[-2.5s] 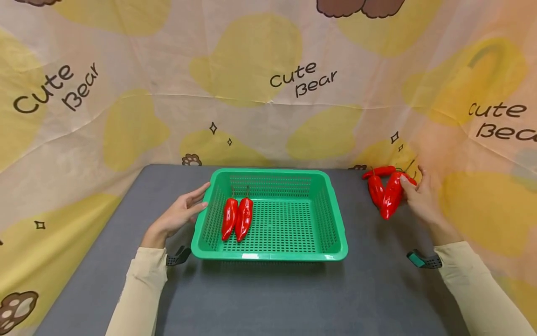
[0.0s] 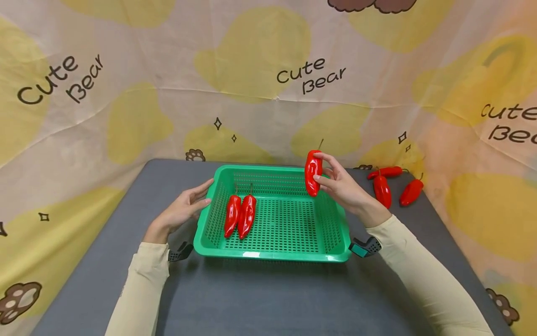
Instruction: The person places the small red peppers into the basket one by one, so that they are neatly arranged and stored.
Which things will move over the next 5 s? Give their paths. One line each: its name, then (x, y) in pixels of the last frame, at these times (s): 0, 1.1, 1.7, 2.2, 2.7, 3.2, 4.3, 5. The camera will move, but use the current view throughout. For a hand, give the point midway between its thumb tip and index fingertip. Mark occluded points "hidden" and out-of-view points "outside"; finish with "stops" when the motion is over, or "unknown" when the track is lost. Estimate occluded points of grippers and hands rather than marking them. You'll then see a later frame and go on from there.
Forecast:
small red pepper: (313, 173) (268, 170) (262, 181) (262, 198) (262, 217) (265, 216) (262, 216) (261, 216)
right hand: (310, 165) (264, 163) (255, 176) (255, 194) (256, 212) (258, 214) (258, 210) (258, 204)

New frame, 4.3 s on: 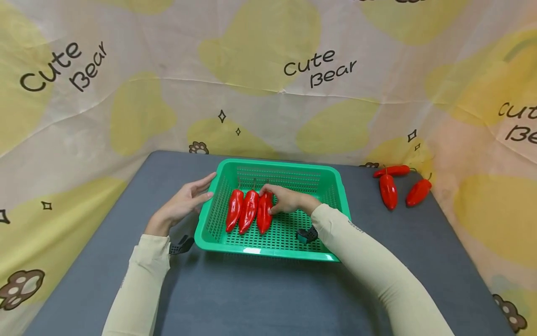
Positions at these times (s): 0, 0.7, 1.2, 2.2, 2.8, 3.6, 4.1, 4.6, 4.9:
right hand: (260, 205) (260, 199) (262, 196) (300, 172) (352, 164) (379, 176) (385, 178) (385, 185) (384, 186)

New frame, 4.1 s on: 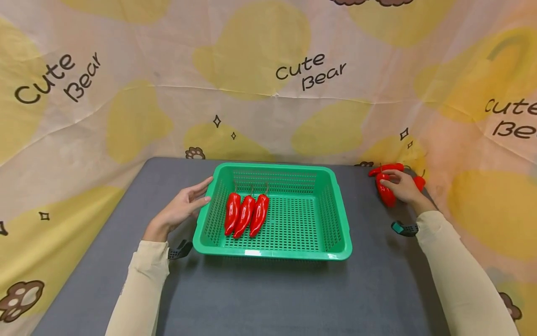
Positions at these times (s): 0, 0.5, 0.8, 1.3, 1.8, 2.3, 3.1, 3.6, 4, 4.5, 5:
small red pepper: (384, 190) (382, 191) (382, 191) (381, 190) (380, 188) (375, 177) (367, 166) (353, 162) (337, 157) (303, 160) (279, 170)
right hand: (379, 176) (380, 183) (379, 184) (377, 186) (375, 180) (370, 171) (364, 159) (349, 156) (332, 152) (300, 154) (277, 164)

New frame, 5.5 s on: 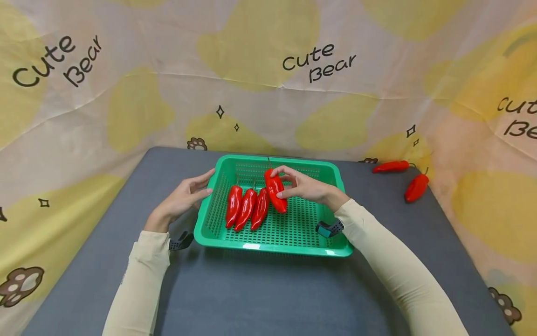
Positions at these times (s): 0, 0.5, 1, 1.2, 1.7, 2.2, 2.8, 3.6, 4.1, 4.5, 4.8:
small red pepper: (275, 190) (275, 200) (274, 197) (275, 193) (281, 205) (277, 206) stops
right hand: (272, 186) (271, 192) (271, 186) (271, 181) (278, 194) (274, 196) (273, 196) (274, 195) (278, 189) (285, 177) (301, 161)

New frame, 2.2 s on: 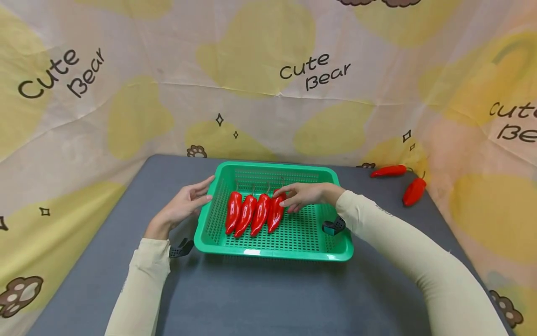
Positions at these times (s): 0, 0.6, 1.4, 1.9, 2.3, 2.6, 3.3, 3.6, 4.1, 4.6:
right hand: (273, 201) (273, 201) (273, 200) (277, 195) (284, 183) (300, 167) (343, 153) (362, 154) (387, 155) (406, 160)

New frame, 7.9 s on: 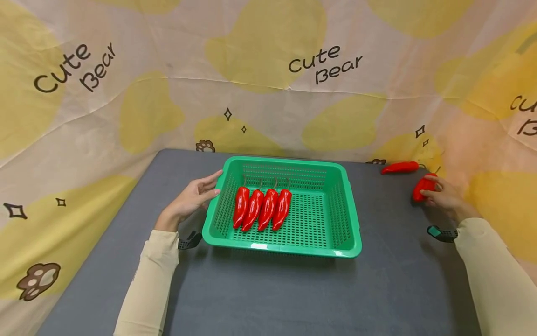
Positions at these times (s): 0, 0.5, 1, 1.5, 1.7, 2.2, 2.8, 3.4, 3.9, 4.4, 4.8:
small red pepper: (423, 189) (419, 185) (415, 182) (406, 180) (403, 180) (394, 180) (381, 180) (367, 183) (351, 187) (335, 194) (322, 198)

